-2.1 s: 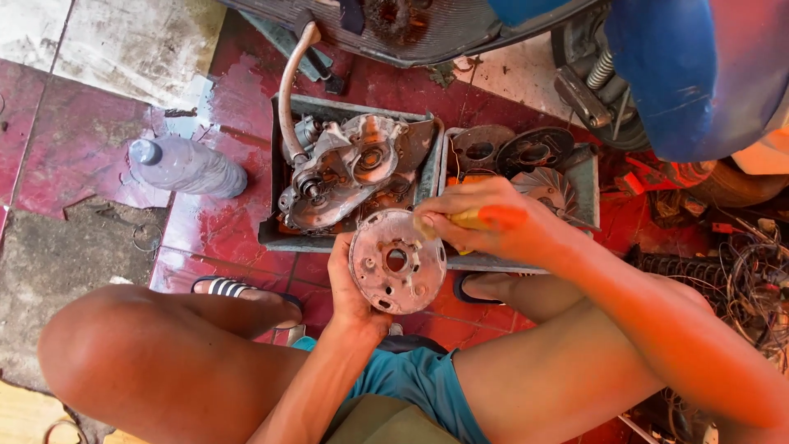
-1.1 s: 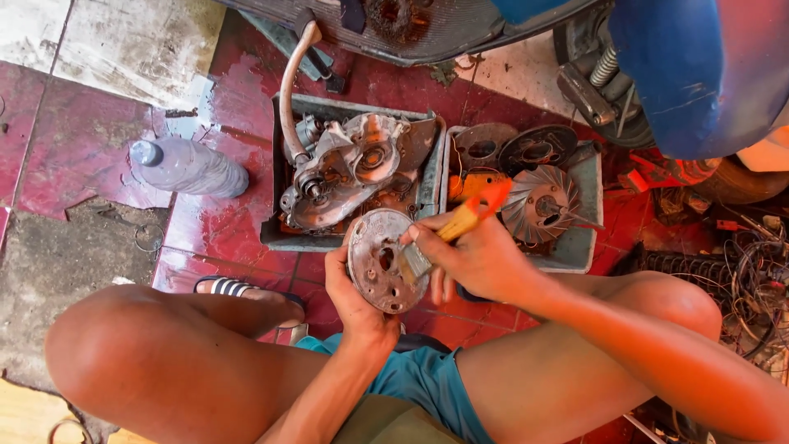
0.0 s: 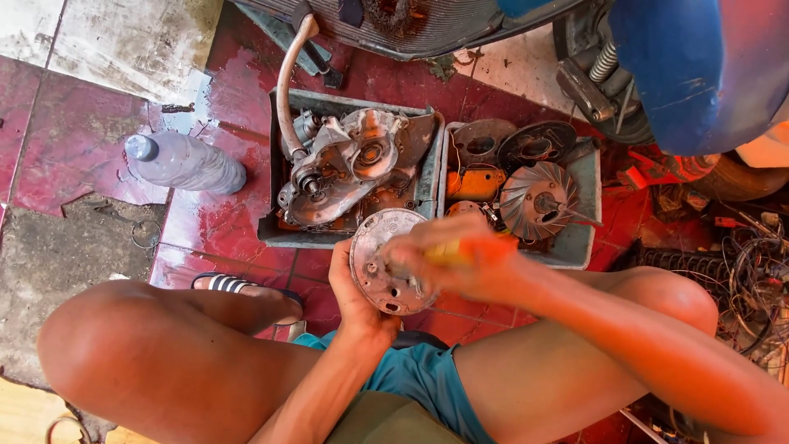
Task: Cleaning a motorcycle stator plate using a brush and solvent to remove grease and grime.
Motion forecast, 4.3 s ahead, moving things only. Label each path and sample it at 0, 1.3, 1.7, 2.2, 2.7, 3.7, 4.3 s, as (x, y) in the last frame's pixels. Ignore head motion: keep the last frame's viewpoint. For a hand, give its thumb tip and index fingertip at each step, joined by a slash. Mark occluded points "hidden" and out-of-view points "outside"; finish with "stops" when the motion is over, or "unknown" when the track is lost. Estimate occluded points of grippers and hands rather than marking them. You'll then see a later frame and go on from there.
paintbrush with yellow and orange handle: (446, 253) (450, 234) (444, 247) (445, 251) (461, 245) (459, 246) (459, 280)
left hand: (346, 228)/(363, 219) (357, 228)/(372, 253) (357, 231)/(365, 254) (355, 234)/(362, 256) (355, 226)/(369, 248) (360, 227)/(366, 255) (353, 231)/(367, 259)
right hand: (404, 254)/(386, 246) (417, 259)/(408, 255) (411, 255)/(399, 247) (409, 255)/(396, 249) (414, 245)/(396, 243) (415, 249)/(396, 246) (408, 272)/(390, 268)

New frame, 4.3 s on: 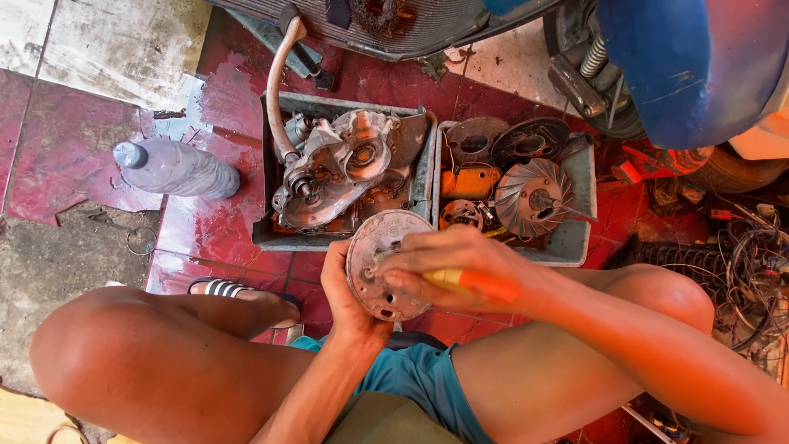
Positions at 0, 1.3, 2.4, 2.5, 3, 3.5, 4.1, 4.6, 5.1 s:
paintbrush with yellow and orange handle: (451, 279) (437, 229) (438, 221) (439, 226) (439, 228) (446, 245) (444, 240) (439, 221) (426, 240)
left hand: (346, 232)/(361, 260) (354, 237)/(364, 254) (341, 240)/(350, 260) (344, 241)/(352, 259) (347, 238)/(362, 249) stops
right hand: (400, 273)/(382, 268) (402, 246)/(392, 250) (403, 237)/(396, 236) (398, 239)/(388, 238) (406, 239)/(397, 238) (399, 236)/(387, 227) (406, 243)/(392, 235) (402, 241)/(392, 238) (393, 242)/(380, 236)

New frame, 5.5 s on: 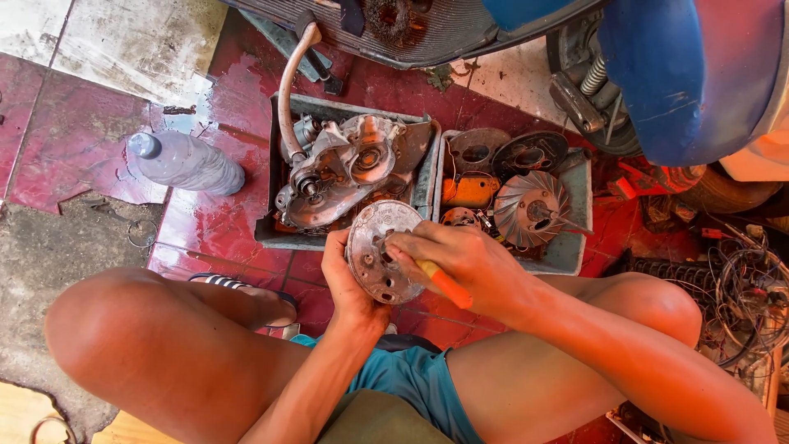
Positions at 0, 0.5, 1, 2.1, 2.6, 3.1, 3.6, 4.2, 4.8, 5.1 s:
round metal stator plate: (387, 252) (394, 250) (396, 251) (399, 255) (389, 261) (393, 254) (404, 240) (414, 243) stops
paintbrush with yellow and orange handle: (433, 274) (474, 247) (491, 228) (442, 219) (449, 232) (468, 232) (471, 244) (472, 231) stops
left hand: (339, 225)/(357, 244) (359, 225)/(360, 243) (357, 229)/(367, 235) (363, 234)/(369, 253) (350, 233)/(368, 248) (371, 206)/(395, 230) (378, 207)/(390, 223) (371, 221)/(380, 240) (377, 207)/(389, 235) (378, 202)/(391, 232)
right hand: (402, 259)/(387, 245) (422, 231)/(410, 223) (434, 210)/(426, 207) (410, 230)/(400, 228) (414, 225)/(399, 221) (425, 239)/(409, 239) (429, 235)/(412, 231) (436, 233)/(419, 231) (430, 222)/(422, 227) (424, 223)/(412, 227)

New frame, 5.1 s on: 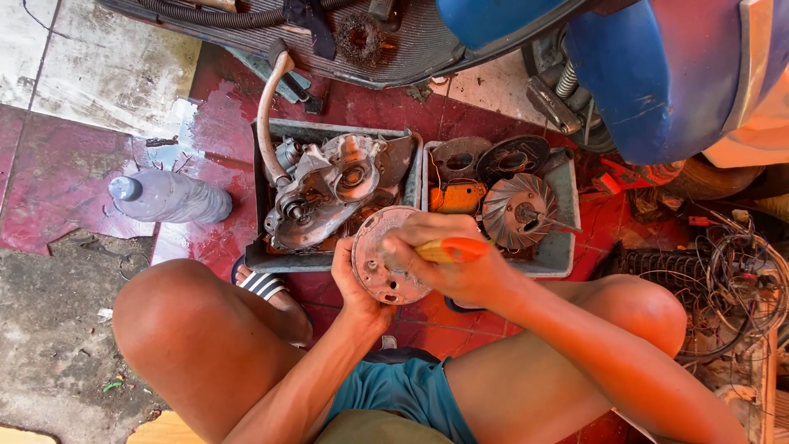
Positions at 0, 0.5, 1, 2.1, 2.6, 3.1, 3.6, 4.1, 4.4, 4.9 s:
round metal stator plate: (393, 255) (401, 257) (407, 261) (398, 268) (376, 249) (378, 256) (398, 272) (393, 273) (393, 273) (400, 276)
paintbrush with yellow and orange handle: (436, 250) (440, 243) (427, 279) (433, 278) (439, 257) (432, 276) (448, 232) (417, 275) (421, 274) (436, 241)
left hand: (353, 224)/(368, 253) (361, 230)/(380, 244) (372, 231)/(384, 246) (356, 234)/(382, 245) (334, 235)/(354, 242) (328, 236)/(352, 235) (348, 241)/(372, 246) (351, 245)/(375, 253) (353, 246)/(376, 258) (360, 249)/(383, 266)
right hand: (393, 245)/(384, 249) (393, 245)/(387, 252) (387, 285)/(375, 287) (404, 282)/(387, 277) (404, 267)/(393, 269) (396, 277)/(392, 283) (404, 226)/(385, 221) (385, 273)/(371, 278) (381, 272)/(374, 275) (393, 243)/(378, 247)

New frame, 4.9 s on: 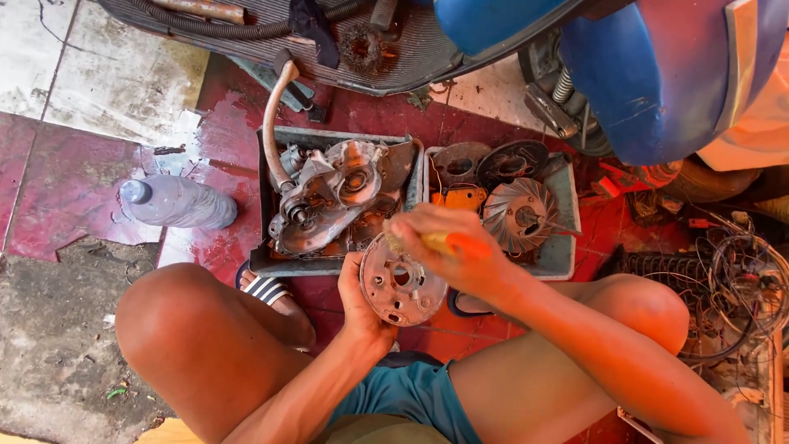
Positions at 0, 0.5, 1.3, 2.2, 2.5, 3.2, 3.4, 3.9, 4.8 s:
paintbrush with yellow and orange handle: (438, 242) (431, 260) (430, 261) (443, 298) (444, 326) (438, 301) (442, 297) (448, 252) (436, 256)
right hand: (396, 244)/(381, 248) (390, 267)/(386, 278) (391, 258)/(380, 259) (391, 309)/(376, 311) (399, 318)/(381, 317) (393, 305)/(379, 300) (403, 279)/(389, 262) (404, 258)/(398, 255) (392, 258)/(378, 257)

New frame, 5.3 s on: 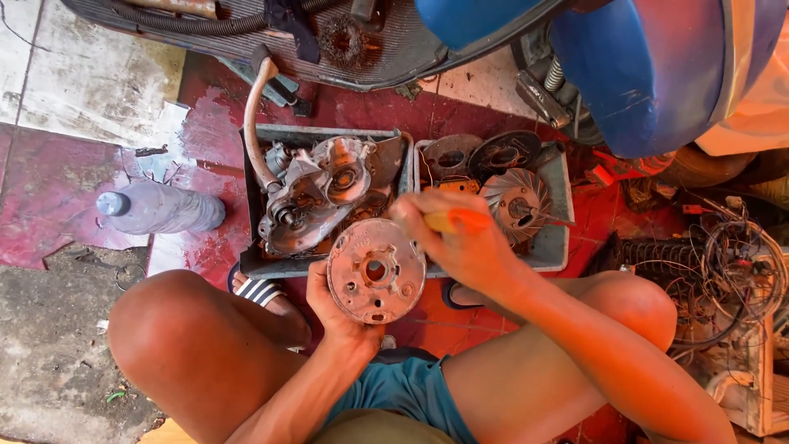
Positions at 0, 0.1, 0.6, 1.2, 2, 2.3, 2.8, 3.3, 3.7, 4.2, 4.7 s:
round metal stator plate: (376, 270) (376, 272) (354, 260) (356, 260) (374, 272) (374, 274) (384, 279) (378, 275) (378, 277) (370, 268) (368, 261)
paintbrush with yellow and orange handle: (444, 222) (438, 236) (432, 250) (405, 333) (422, 252) (419, 278) (425, 261) (411, 260) stops
left hand: (333, 251)/(356, 261) (333, 252)/(355, 261) (313, 246)/(337, 254) (311, 248)/(334, 255) (320, 254)/(333, 274) (321, 254)/(334, 272) (328, 253)/(341, 267) (323, 251)/(338, 261) (323, 253)/(338, 260) (323, 246)/(338, 250) (320, 244)/(337, 248)
right hand: (405, 206)/(391, 203) (394, 226)/(380, 223) (393, 257)/(378, 256) (360, 321)/(341, 311) (375, 260)/(373, 254) (375, 272)/(354, 263) (376, 259)/(355, 256) (381, 256)/(366, 262) (374, 272)/(370, 266) (377, 260)/(368, 263) (372, 256)/(358, 258)

